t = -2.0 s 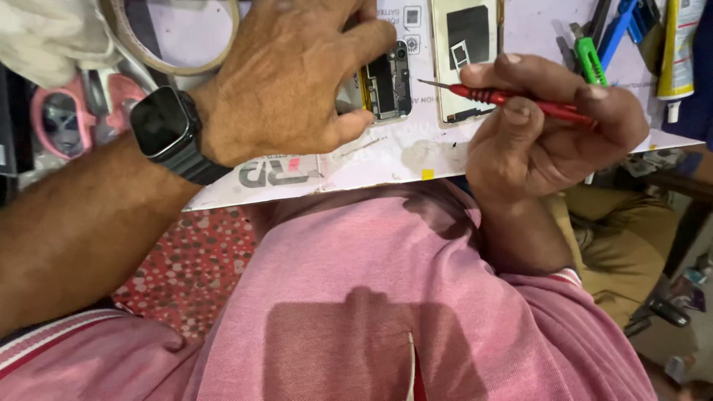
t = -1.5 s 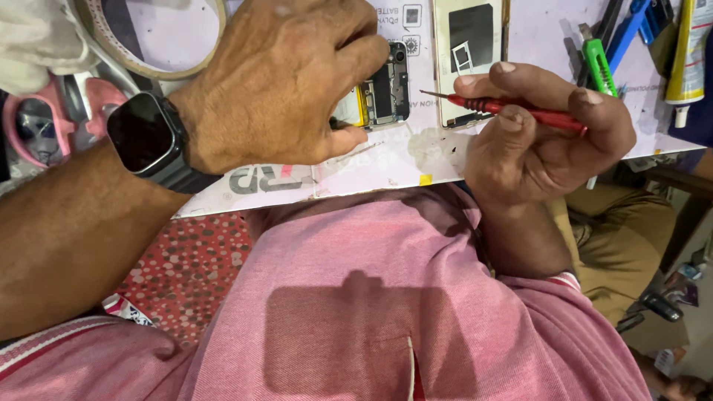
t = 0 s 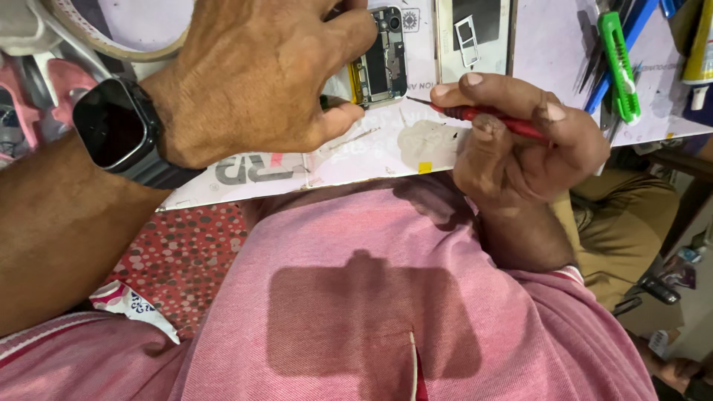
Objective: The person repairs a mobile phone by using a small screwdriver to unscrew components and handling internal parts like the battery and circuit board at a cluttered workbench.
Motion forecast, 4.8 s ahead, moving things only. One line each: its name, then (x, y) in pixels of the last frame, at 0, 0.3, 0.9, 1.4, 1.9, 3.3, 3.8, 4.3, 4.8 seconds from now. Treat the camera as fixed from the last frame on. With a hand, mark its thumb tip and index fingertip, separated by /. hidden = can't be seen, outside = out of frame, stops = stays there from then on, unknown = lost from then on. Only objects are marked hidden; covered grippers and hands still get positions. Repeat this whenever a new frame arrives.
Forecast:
small red screwdriver: (485, 118) (483, 117) (480, 115) (476, 115) (473, 114) (456, 109) (450, 97) (442, 96) hidden
left hand: (350, 111)/(350, 40) (350, 112)/(350, 42) (349, 110)/(350, 39) (346, 109)/(350, 42) (347, 112)/(349, 39) (357, 117)/(367, 41) (347, 102)/(362, 20) stops
right hand: (494, 124)/(550, 114) (490, 117)/(552, 104) (483, 116)/(540, 99) (475, 108)/(530, 99) (455, 118)/(509, 84) (442, 103)/(479, 85) (432, 97)/(468, 68) (429, 98)/(465, 69) (452, 92)/(468, 51)

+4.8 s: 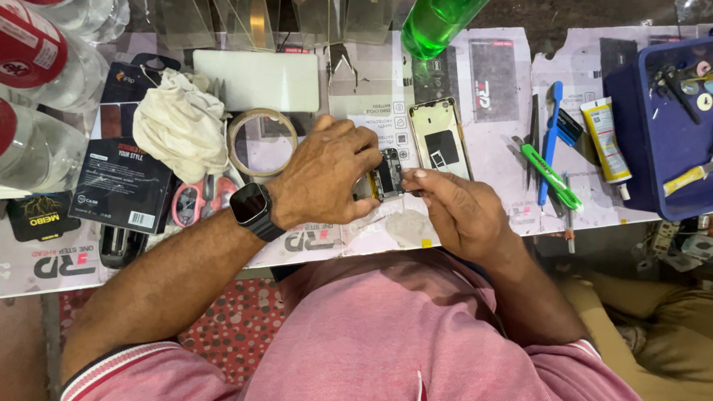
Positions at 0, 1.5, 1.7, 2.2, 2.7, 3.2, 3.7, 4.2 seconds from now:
right hand: (425, 192)/(422, 170) (419, 181)/(422, 164) (426, 178)/(425, 156) (422, 179)/(422, 164) (417, 183)/(421, 168) (411, 181)/(424, 165) (420, 184)/(417, 175) (418, 183)/(418, 170)

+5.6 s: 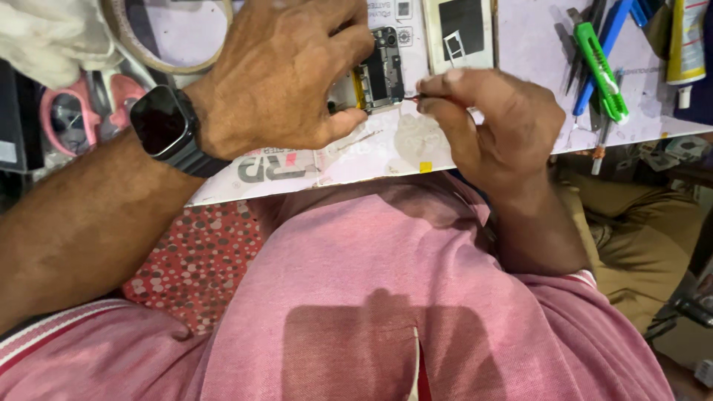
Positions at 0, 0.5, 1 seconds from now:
small red screwdriver: (423, 98) (610, 38) (601, 40)
right hand: (430, 95)/(458, 80) (610, 41)/outside (596, 35)/outside

